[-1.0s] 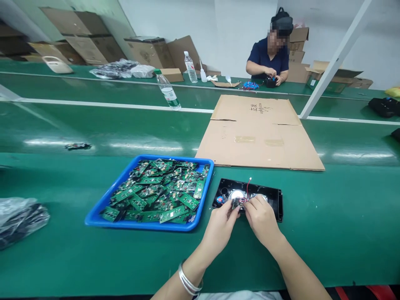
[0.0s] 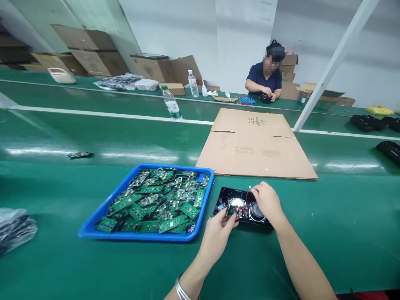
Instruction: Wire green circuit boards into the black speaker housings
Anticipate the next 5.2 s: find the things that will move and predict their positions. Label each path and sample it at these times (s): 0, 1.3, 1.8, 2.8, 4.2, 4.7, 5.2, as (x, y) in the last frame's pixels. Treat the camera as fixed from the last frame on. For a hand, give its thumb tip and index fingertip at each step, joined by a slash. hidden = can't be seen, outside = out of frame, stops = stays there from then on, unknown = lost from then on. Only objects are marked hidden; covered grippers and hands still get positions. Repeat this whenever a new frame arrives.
black speaker housing: (246, 208) (246, 208) (246, 208) (246, 208) (290, 210) (293, 221) (291, 221)
green circuit board: (234, 213) (239, 208) (239, 211) (237, 210) (286, 235) (279, 236) (282, 236)
left hand: (237, 214)/(240, 212) (244, 211)/(243, 210) (241, 215)/(245, 217) (240, 211)/(237, 201) (281, 270)/(290, 277) (282, 232)/(279, 229) (292, 243)/(278, 222)
right hand: (250, 190)/(249, 195) (246, 210)/(245, 216) (244, 213)/(240, 206) (254, 212)/(250, 209) (295, 231)/(304, 209) (299, 239)/(298, 219) (296, 240)/(301, 221)

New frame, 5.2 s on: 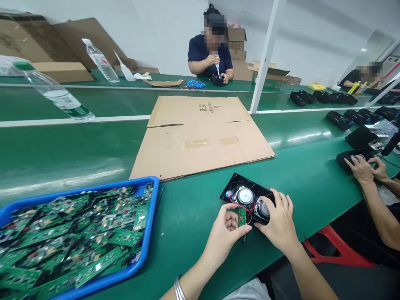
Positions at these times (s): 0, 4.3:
right hand: (259, 217)/(261, 199) (214, 133)/(216, 132)

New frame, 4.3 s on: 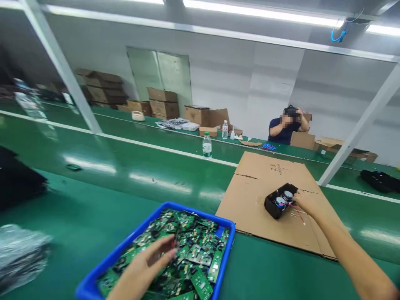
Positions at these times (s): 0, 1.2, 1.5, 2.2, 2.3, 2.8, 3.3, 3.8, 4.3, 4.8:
black speaker housing: (281, 201) outside stops
right hand: (287, 201)/(289, 201) outside outside outside outside outside outside outside outside outside

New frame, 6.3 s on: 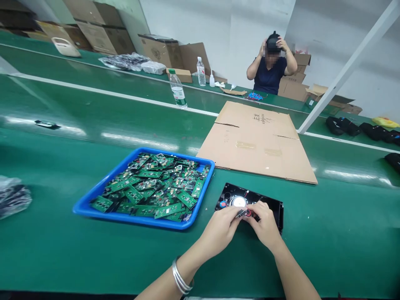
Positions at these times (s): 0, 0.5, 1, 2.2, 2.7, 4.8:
black speaker housing: (250, 208) (250, 208) (250, 208) (250, 208) (250, 208) (377, 231)
green circuit board: (241, 213) (233, 210) (239, 204) (245, 210) (244, 210) hidden
left hand: (241, 214)/(251, 213) (236, 215)/(238, 214) (243, 209)/(244, 207) (246, 212)/(252, 213) (247, 211)/(250, 212) unknown
right hand: (244, 213)/(243, 212) (246, 199)/(240, 197) (255, 209)/(255, 209) (250, 214)/(246, 208) (250, 213)/(247, 206) (368, 247)/(397, 253)

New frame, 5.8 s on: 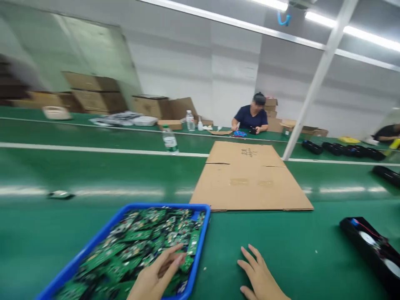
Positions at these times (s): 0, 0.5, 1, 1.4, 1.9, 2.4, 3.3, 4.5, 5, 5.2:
green circuit board: hidden hidden (129, 227) (117, 241) (207, 269) (219, 279) (221, 279) (227, 288) (225, 292) outside
right hand: (245, 286)/(236, 264) (242, 279)/(238, 264) (242, 277)/(238, 262) (239, 279)/(236, 263) (225, 262)/(221, 246) (226, 264)/outside (231, 284)/(231, 295) (231, 296)/(230, 296) (232, 288)/(227, 294) (233, 286)/(227, 291)

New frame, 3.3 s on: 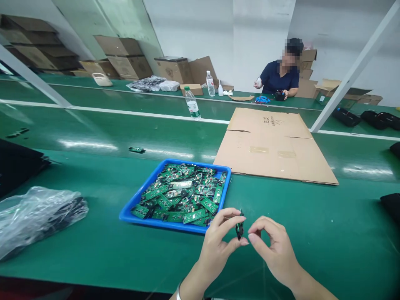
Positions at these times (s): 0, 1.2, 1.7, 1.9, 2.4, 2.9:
green circuit board: (240, 227) (245, 234) (244, 236) (240, 242) (239, 244) (242, 250)
left hand: (246, 238)/(246, 220) (249, 244)/(253, 221) (247, 243)/(252, 222) (232, 229)/(247, 224) (233, 232)/(249, 230) (240, 241)/(249, 250)
right hand: (249, 233)/(249, 240) (248, 240)/(248, 241) (249, 235)/(245, 238) (250, 234)/(245, 236) (253, 234)/(249, 236) (246, 237)/(241, 235)

